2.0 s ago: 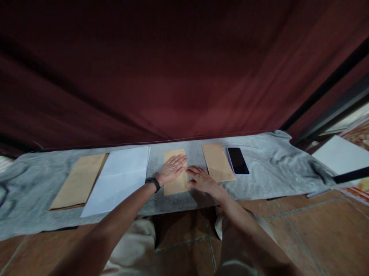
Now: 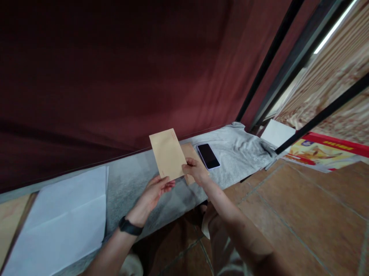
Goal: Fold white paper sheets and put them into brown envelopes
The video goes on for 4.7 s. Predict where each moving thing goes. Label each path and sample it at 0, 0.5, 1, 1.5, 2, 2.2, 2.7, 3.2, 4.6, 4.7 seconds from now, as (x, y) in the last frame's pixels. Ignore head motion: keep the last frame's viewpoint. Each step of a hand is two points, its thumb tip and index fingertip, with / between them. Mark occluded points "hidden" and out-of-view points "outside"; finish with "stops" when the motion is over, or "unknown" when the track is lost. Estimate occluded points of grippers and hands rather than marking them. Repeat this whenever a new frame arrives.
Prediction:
brown envelope: (168, 154) (184, 157) (188, 162) (188, 161) (188, 161) (188, 161) (188, 160) (189, 164) stops
left hand: (172, 180)/(170, 179) (185, 178)/(182, 179) (191, 181)/(185, 180) (192, 179)/(186, 180) (193, 180)/(185, 176) (191, 181)/(184, 175) (193, 187)/(197, 181) (195, 191)/(199, 181) (155, 195)/(158, 183) (150, 195)/(152, 183)
right hand: (182, 167)/(181, 166) (198, 174)/(198, 174) (205, 170)/(205, 170) (201, 173)/(201, 172) (198, 175)/(199, 170) (199, 175)/(200, 171) (199, 175)/(199, 174) (200, 173)/(199, 175) (164, 187)/(161, 188) (163, 187)/(161, 189)

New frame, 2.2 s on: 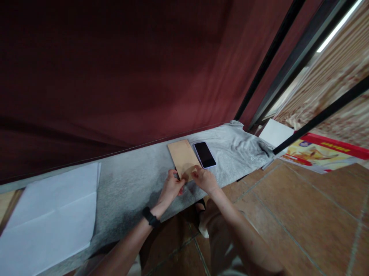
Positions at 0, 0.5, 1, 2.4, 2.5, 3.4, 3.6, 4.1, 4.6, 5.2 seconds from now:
white paper sheet: (51, 215) (51, 215) (51, 215) (51, 215) (51, 215) (51, 215) (51, 215) (45, 227) (40, 227) (46, 204)
left hand: (186, 179)/(180, 174) (188, 186)/(192, 179) (190, 190)/(194, 180) (148, 193)/(152, 181) (143, 193)/(146, 181) (107, 200)/(88, 191) (105, 198)/(88, 190) (94, 202)/(70, 199) (95, 202)/(86, 198) (68, 197)/(73, 189)
right hand: (194, 173)/(195, 170) (195, 173)/(195, 173) (196, 171)/(195, 174) (158, 186)/(155, 187) (157, 186)/(155, 187) (156, 184)/(156, 186) (156, 184)/(156, 186) (154, 186)/(153, 188) stops

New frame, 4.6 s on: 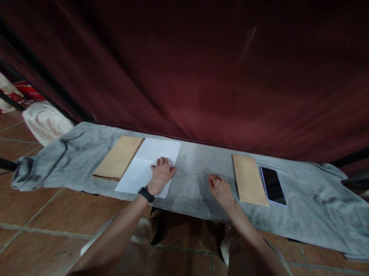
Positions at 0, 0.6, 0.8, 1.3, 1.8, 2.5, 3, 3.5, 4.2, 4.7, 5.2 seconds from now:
white paper sheet: (150, 166) (164, 156) (185, 153) (204, 168) (202, 177) (201, 176) (201, 176) (202, 176) (202, 176) (202, 177) (204, 173)
left hand: (173, 168)/(168, 161) (171, 158)/(171, 153) (181, 152)/(183, 150) (186, 167)/(188, 163) (189, 176)/(190, 172) (186, 171)/(184, 167) (212, 175)/(213, 166) (199, 163)/(195, 154) (200, 170)/(198, 160) (188, 161)/(185, 155) (196, 155)/(192, 155)
right hand: (212, 182)/(209, 183) (212, 182)/(208, 182) (212, 173)/(209, 171) (233, 170)/(220, 172) (224, 182)/(226, 172) (204, 184)/(207, 173) (206, 184)/(206, 173) (213, 176)/(216, 167) (210, 173)/(212, 163) (223, 171)/(225, 165) (223, 164)/(222, 165)

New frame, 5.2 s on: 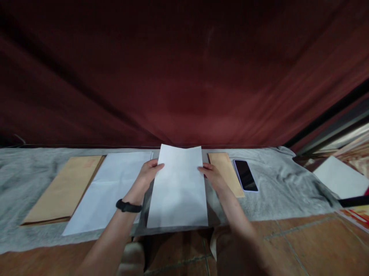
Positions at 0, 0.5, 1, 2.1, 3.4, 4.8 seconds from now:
white paper sheet: (179, 182) (182, 170) (178, 188) (180, 184) stops
left hand: (168, 165)/(165, 165) (154, 171)/(154, 170) (155, 202)/(162, 198) (168, 179)/(171, 174) (163, 206)/(165, 195) (192, 176)/(191, 166)
right hand: (198, 168)/(198, 169) (211, 173)/(213, 171) (208, 201)/(195, 200) (205, 197)/(193, 188) (202, 186)/(201, 176) (182, 201)/(187, 186)

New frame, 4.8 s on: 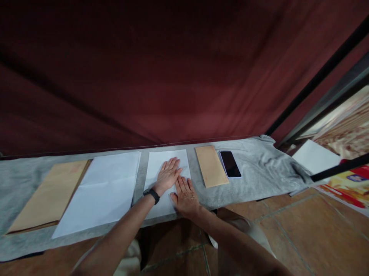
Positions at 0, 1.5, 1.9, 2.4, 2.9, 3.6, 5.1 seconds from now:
white paper sheet: (168, 180) (166, 180) (167, 180) (168, 180) (168, 179) (169, 181) (170, 171)
left hand: (180, 170)/(179, 161) (163, 226)/(159, 203) (184, 224)/(178, 201) (158, 217)/(158, 199) (162, 212)/(172, 200) (144, 202)/(147, 194) (149, 176)/(147, 182)
right hand: (171, 194)/(175, 180) (180, 185)/(182, 172) (181, 184)/(183, 172) (184, 186)/(184, 174) (193, 192)/(183, 182) (189, 192)/(197, 200) (186, 172)/(189, 175)

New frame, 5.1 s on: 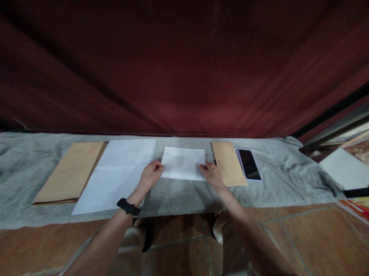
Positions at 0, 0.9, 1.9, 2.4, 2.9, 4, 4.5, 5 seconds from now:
left hand: (163, 166)/(161, 172) (164, 163)/(163, 168) (165, 162)/(162, 163) (165, 162)/(160, 162) (184, 163)/(183, 154) (174, 160)/(169, 151) (181, 161)/(181, 151) (175, 161)/(169, 151)
right hand: (201, 166)/(202, 170) (201, 161)/(203, 165) (199, 158)/(201, 152) (184, 167)/(188, 156) (187, 167)/(187, 157) (196, 161)/(201, 152) (186, 161)/(187, 152) (192, 161)/(196, 151)

